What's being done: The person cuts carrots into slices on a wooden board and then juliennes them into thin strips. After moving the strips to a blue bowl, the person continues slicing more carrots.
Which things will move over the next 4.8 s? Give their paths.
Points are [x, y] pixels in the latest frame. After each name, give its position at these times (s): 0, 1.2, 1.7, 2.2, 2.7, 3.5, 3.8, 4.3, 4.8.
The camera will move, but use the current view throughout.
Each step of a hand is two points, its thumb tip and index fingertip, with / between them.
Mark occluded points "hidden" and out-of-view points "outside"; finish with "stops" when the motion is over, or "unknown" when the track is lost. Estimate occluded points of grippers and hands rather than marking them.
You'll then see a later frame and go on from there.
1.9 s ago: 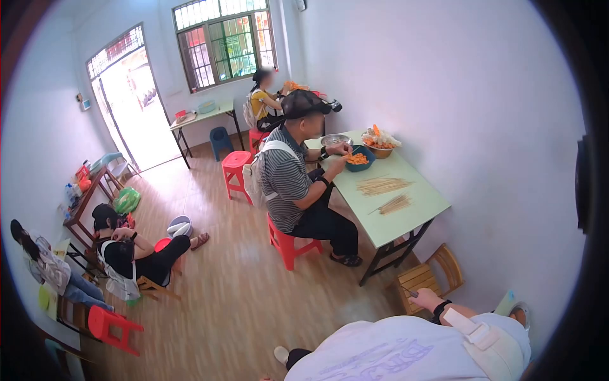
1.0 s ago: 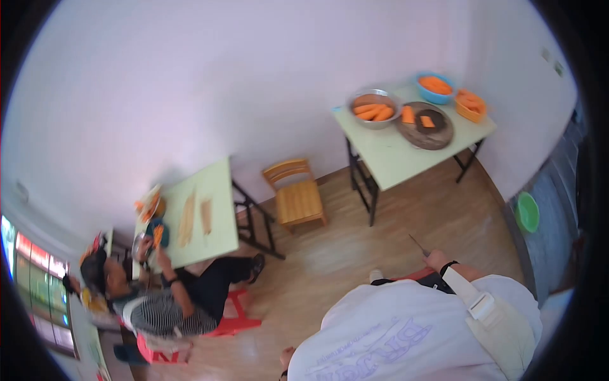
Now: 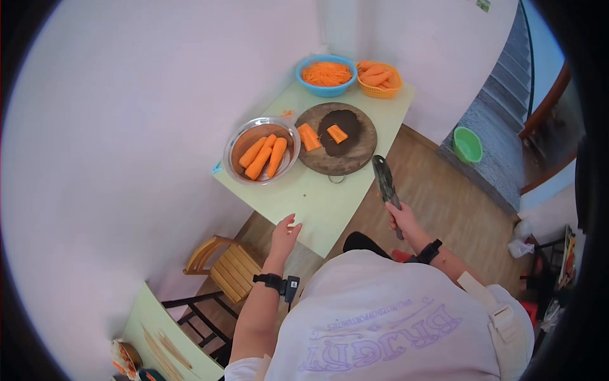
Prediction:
dark patterned cleaver: [385, 183] [349, 104] [344, 69] [354, 75] [346, 110] [339, 116] [339, 115] [336, 115] [342, 119]
left hand: [301, 226]/[293, 216] [337, 140]/[324, 134] [360, 70]/[354, 63] [330, 130]/[323, 133] [340, 133]/[332, 140] [346, 129]/[322, 129] [342, 136]/[333, 130] [344, 131]/[339, 126] [343, 135]/[339, 130]
right hand: [387, 203]/[390, 210] [370, 109]/[374, 105] [368, 75]/[367, 69] [372, 77]/[376, 80] [363, 106]/[369, 111] [357, 111]/[359, 112] [356, 110]/[355, 111] [354, 110]/[358, 110] [361, 112]/[363, 109]

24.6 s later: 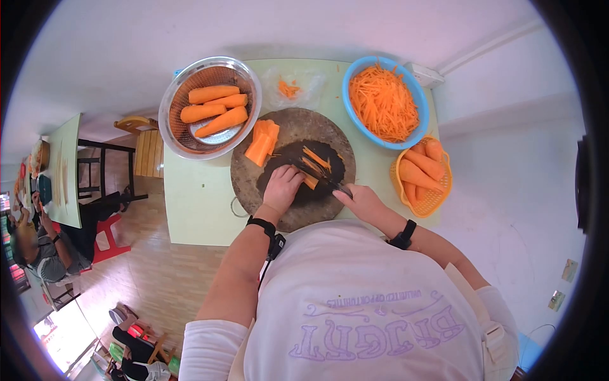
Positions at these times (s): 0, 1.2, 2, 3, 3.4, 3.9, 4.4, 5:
dark patterned cleaver: [319, 176] [329, 166] [319, 179] [317, 178] [313, 174] [318, 178] [310, 175] [320, 171]

